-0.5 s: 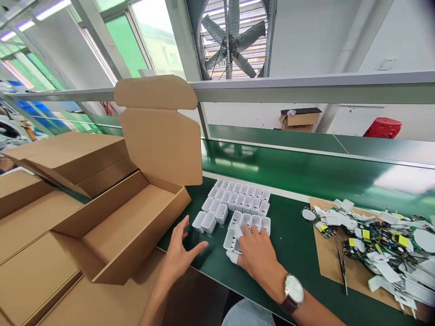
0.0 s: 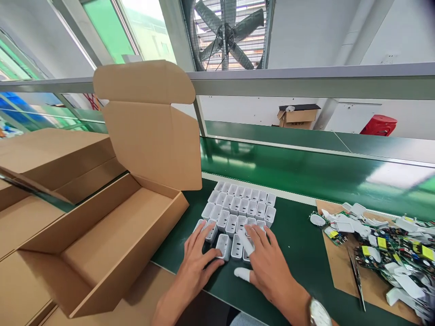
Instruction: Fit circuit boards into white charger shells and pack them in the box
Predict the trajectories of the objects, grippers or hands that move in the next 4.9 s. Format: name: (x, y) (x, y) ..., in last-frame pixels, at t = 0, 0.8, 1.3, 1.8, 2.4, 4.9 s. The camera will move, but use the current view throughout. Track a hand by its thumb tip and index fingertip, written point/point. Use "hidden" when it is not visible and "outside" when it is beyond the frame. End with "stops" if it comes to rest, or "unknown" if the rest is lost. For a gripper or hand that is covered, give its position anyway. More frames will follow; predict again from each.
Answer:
bunch of white charger shells: (241, 238) (236, 238) (240, 235) (239, 232) (234, 229) (234, 229)
left hand: (217, 257)/(220, 256) (211, 252)/(206, 220) (219, 249)/(209, 214) (223, 243)/(215, 211) (186, 237)/(180, 216) (306, 287)/(302, 272)
right hand: (245, 268)/(248, 258) (249, 269)/(244, 263) (270, 233)/(282, 214) (264, 206)/(269, 193) (261, 250)/(256, 237) outside

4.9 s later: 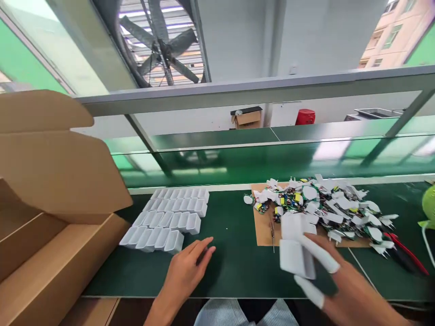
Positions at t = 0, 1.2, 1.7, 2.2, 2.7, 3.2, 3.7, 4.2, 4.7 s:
small bunch of white charger shells: (297, 246) (212, 218) (198, 220) (195, 219) stops
white charger shell: hidden (189, 226) (204, 224) (218, 222) (219, 227) (224, 225) (224, 236) (228, 230) (227, 229)
circuit board with white plug cap: hidden hidden hidden hidden (237, 232) (238, 225) (246, 223) (236, 227) (233, 228)
left hand: (211, 248)/(214, 239) (175, 246)/(182, 234) unknown
right hand: (295, 261)/(287, 237) (218, 228)/(211, 230) (208, 228)/(203, 213) (243, 208)/(243, 209) (241, 247)/(236, 223) (248, 235)/(240, 214) (254, 232)/(248, 212) (246, 238)/(234, 217) (246, 240)/(233, 214)

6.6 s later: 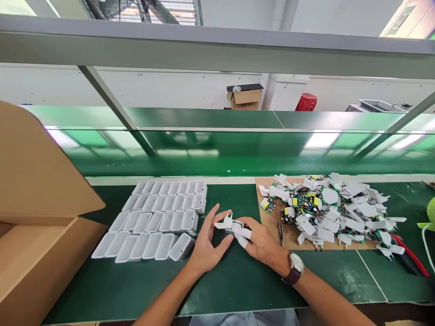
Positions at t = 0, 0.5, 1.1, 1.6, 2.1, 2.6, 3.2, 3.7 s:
white charger shell: (224, 225) (220, 234) (220, 235) (234, 231) (236, 233) (234, 230) (233, 232) (237, 235)
circuit board with white plug cap: (230, 225) (227, 229) (228, 230) hidden hidden hidden (240, 231) (242, 236)
left hand: (229, 235)/(218, 207) (229, 236)/(219, 211) (227, 235)/(221, 213) (237, 243)/(225, 216) (236, 241)/(227, 219) (238, 243)/(225, 215) (233, 239)/(235, 224) (236, 243)/(238, 235)
right hand: (239, 236)/(230, 226) (239, 238)/(229, 228) (235, 239)/(230, 227) (240, 225)/(233, 222) (240, 224)/(231, 227) (240, 223)/(233, 222) (236, 239)/(238, 218) (231, 251)/(234, 213)

